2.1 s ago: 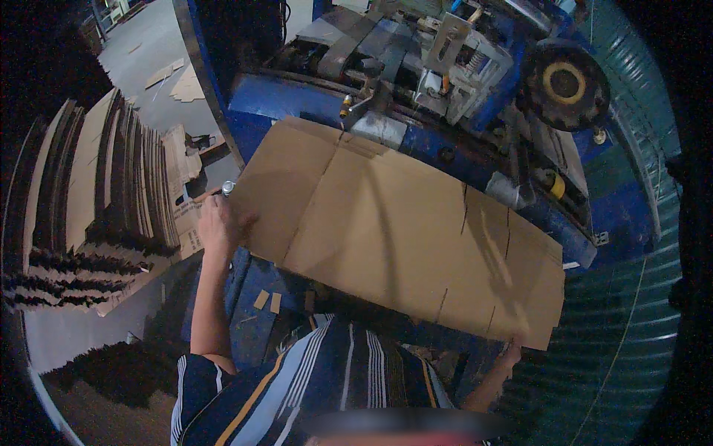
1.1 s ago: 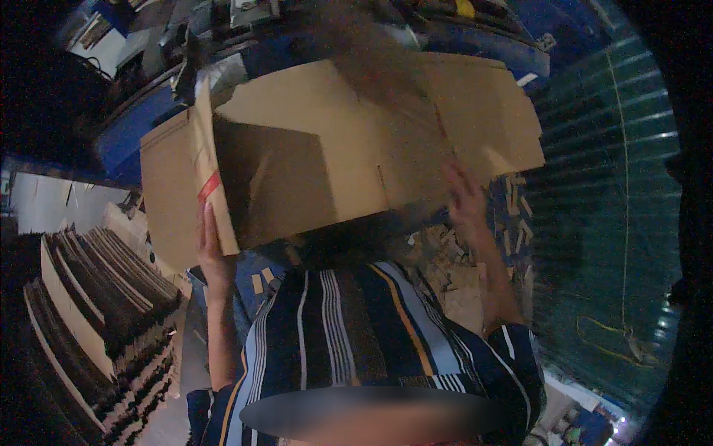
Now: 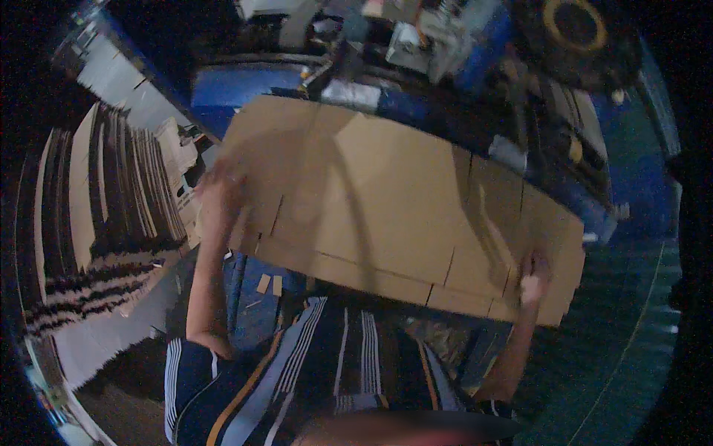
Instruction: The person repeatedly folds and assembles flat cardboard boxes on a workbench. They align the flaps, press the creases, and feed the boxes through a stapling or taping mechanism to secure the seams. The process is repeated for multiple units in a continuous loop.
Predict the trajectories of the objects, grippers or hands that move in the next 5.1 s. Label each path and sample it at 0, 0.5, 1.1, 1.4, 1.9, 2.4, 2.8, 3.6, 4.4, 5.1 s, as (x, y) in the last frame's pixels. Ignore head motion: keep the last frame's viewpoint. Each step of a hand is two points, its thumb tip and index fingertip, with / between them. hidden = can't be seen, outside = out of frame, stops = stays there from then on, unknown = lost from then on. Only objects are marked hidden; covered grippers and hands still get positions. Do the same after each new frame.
brown cardboard box blank: (396, 206) (426, 237) (433, 235) (443, 158) (383, 28) hidden hidden hidden hidden hidden
brown cardboard box blank: hidden hidden (542, 276) (542, 276) (542, 276) (388, 241) (401, 233) (433, 116) hidden hidden
brown cardboard box blank: hidden hidden hidden hidden hidden hidden hidden (396, 209) (396, 239) (412, 178)
left hand: (251, 183)/(249, 167) (215, 205)/(201, 188) (296, 223)/(300, 194) (329, 166)/(345, 139) (327, 140)/(328, 117) (228, 224)/(209, 216) (234, 253)/(218, 209) (357, 107)/(373, 85) (222, 218)/(198, 211) (310, 199)/(327, 173)
right hand: (528, 258)/(537, 247) (523, 331)/(529, 330) (469, 296)/(463, 274) (486, 231)/(476, 206) (520, 211)/(526, 195) (511, 339)/(527, 346) (495, 324)/(503, 318) (489, 166)/(483, 144) (498, 336)/(517, 339) (468, 256)/(457, 235)

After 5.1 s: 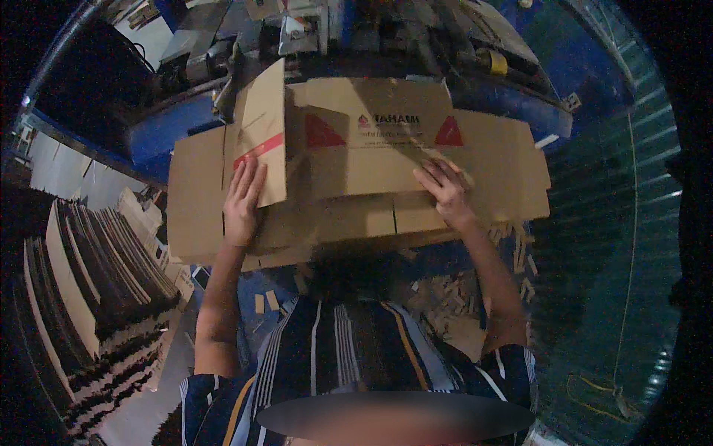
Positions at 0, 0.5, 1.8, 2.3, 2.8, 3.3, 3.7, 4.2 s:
brown cardboard box blank: (351, 139) (335, 59) hidden hidden hidden hidden hidden hidden
brown cardboard box blank: (356, 217) (356, 217) (348, 182) (323, 176) (341, 178) (348, 82) (389, 17) hidden
brown cardboard box blank: hidden hidden hidden (351, 191) (351, 191) (351, 191) (351, 191) (363, 214)
left hand: (261, 198)/(265, 165) (271, 83)/(270, 58) (191, 243)/(176, 232) (201, 246)/(199, 232) (259, 239)/(253, 211) (256, 113)/(263, 88) (250, 134)/(247, 115) (182, 259)/(178, 248)
right hand: (440, 194)/(419, 177) (426, 87)/(413, 69) (491, 219)/(507, 205) (507, 217)/(516, 210) (454, 231)/(440, 213) (422, 120)/(405, 102) (459, 129)/(460, 112) (516, 253)/(537, 265)

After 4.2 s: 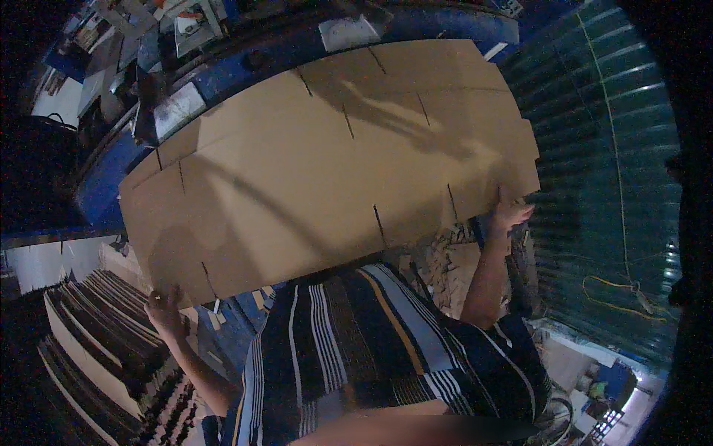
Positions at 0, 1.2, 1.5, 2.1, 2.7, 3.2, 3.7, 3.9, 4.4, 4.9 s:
brown cardboard box blank: (329, 184) (232, 33) hidden hidden hidden hidden hidden hidden hidden hidden
brown cardboard box blank: hidden (283, 151) (282, 158) (315, 175) (272, 106) (223, 38) hidden hidden hidden hidden
brown cardboard box blank: hidden hidden hidden hidden (314, 184) (314, 184) (276, 169) (296, 158) (278, 164) (259, 179)
left hand: (172, 295)/(164, 286) (184, 91)/(183, 68) (164, 257)/(152, 254) (165, 284)/(144, 281) (203, 191)/(199, 166) (189, 103)/(181, 80) (180, 277)/(162, 282) (177, 276)/(160, 281) (172, 275)/(166, 280) (161, 281)/(156, 277)
right hand: (501, 181)/(526, 189) (350, 33)/(338, 20) (442, 125)/(444, 108) (484, 173)/(493, 161) (388, 128)/(355, 117) (341, 43)/(330, 27) (448, 156)/(464, 141) (470, 134)/(472, 136) (455, 133)/(455, 132) (453, 141)/(457, 134)

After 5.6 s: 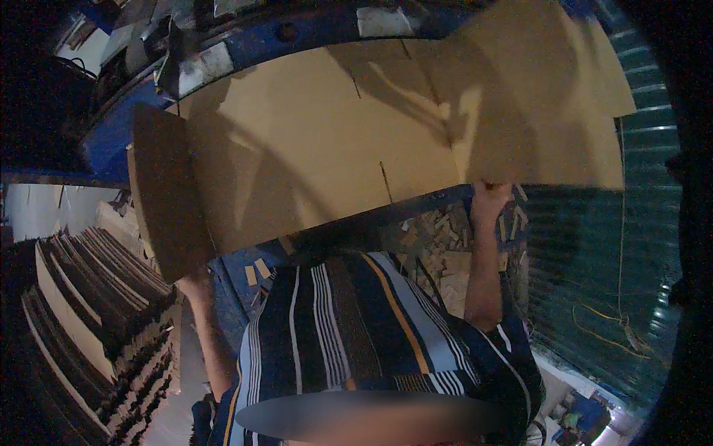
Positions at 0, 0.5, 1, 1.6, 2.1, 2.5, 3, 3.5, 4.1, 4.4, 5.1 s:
brown cardboard box blank: (334, 134) (303, 74) outside hidden hidden hidden hidden hidden hidden hidden hidden
brown cardboard box blank: (325, 199) (325, 199) (325, 199) (331, 141) (325, 138) (311, 86) (283, 11) hidden hidden hidden hidden
brown cardboard box blank: hidden hidden hidden hidden (146, 203) (146, 203) (146, 203) (266, 148) (251, 164) (308, 146) (316, 148)
left hand: (199, 252)/(186, 239) (211, 158)/(205, 124) (221, 60)/(217, 34) (159, 241)/(154, 251) (209, 247)/(186, 217) (215, 163)/(217, 132) (214, 57)/(213, 29) (169, 240)/(160, 249) (164, 221)/(157, 216) (168, 256)/(171, 240) (213, 237)/(210, 204)
right hand: (470, 178)/(484, 160) (430, 119)/(404, 96) (406, 31)/(397, 14) (484, 155)/(508, 148) (457, 178)/(468, 161) (416, 127)/(388, 112) (390, 29)/(376, 11) (474, 150)/(484, 135) (485, 139)/(485, 141) (486, 159)/(493, 149) (431, 187)/(411, 172)

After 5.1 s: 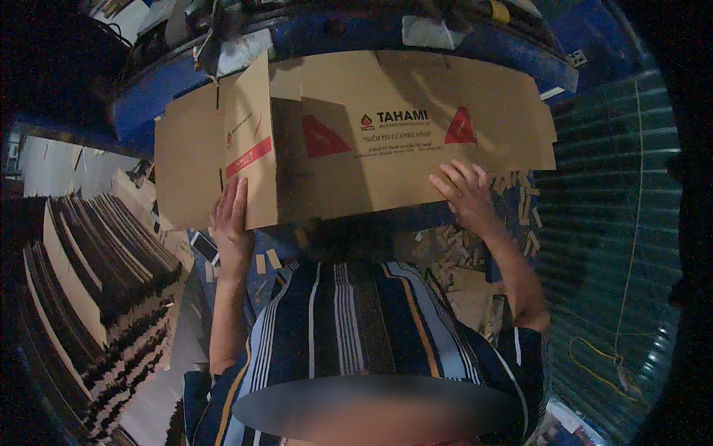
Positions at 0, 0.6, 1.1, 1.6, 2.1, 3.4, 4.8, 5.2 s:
brown cardboard box blank: (356, 139) (340, 46) outside hidden hidden hidden hidden hidden
brown cardboard box blank: (513, 123) (513, 123) (513, 123) (315, 140) (329, 138) (337, 36) hidden hidden
brown cardboard box blank: hidden hidden hidden hidden (163, 181) (163, 181) (340, 129) (333, 77)
left hand: (240, 211)/(244, 178) (250, 102)/(251, 76) (212, 138)/(199, 125) (195, 213)/(177, 215) (211, 201)/(191, 196) (248, 82)/(249, 54) (202, 211)/(182, 197) (244, 140)/(248, 112)
right hand: (453, 194)/(436, 176) (439, 94)/(418, 77) (458, 106)/(466, 92) (500, 168)/(514, 161) (505, 173)/(509, 173) (429, 79)/(408, 58) (434, 188)/(436, 166) (436, 127)/(405, 108)

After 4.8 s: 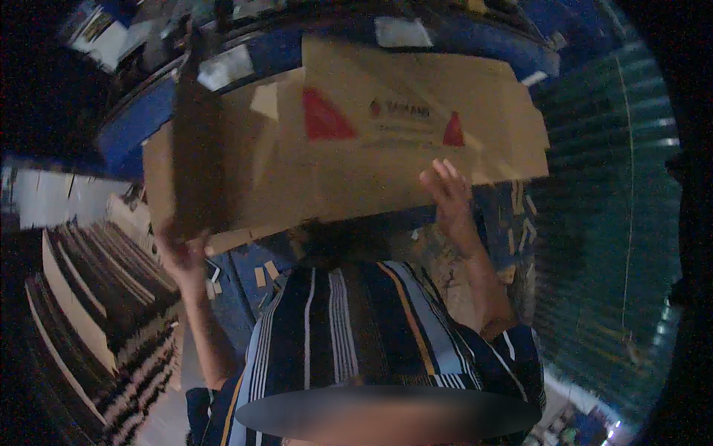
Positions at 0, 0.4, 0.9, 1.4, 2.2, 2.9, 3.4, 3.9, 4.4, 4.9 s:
brown cardboard box blank: (334, 139) (324, 86) (297, 14) hidden hidden hidden hidden hidden hidden hidden
brown cardboard box blank: (507, 123) (507, 123) (507, 123) (328, 173) (346, 154) (315, 69) (288, 10) hidden hidden hidden
brown cardboard box blank: hidden hidden hidden hidden (179, 196) (179, 196) (179, 196) (330, 166) (337, 178) (323, 128)
left hand: (198, 236)/(176, 222) (235, 160)/(237, 130) (239, 56)/(237, 31) (198, 233)/(174, 236) (254, 230)/(250, 206) (241, 135)/(244, 108) (241, 49)/(238, 27) (183, 235)/(169, 241) (179, 254)/(147, 237) (248, 188)/(254, 163)
right hand: (434, 195)/(436, 172) (433, 131)/(400, 114) (400, 35)/(392, 15) (510, 175)/(524, 169) (435, 200)/(425, 183) (416, 100)/(397, 84) (407, 40)/(395, 24) (463, 178)/(483, 160) (492, 196)/(500, 187) (425, 152)/(402, 137)

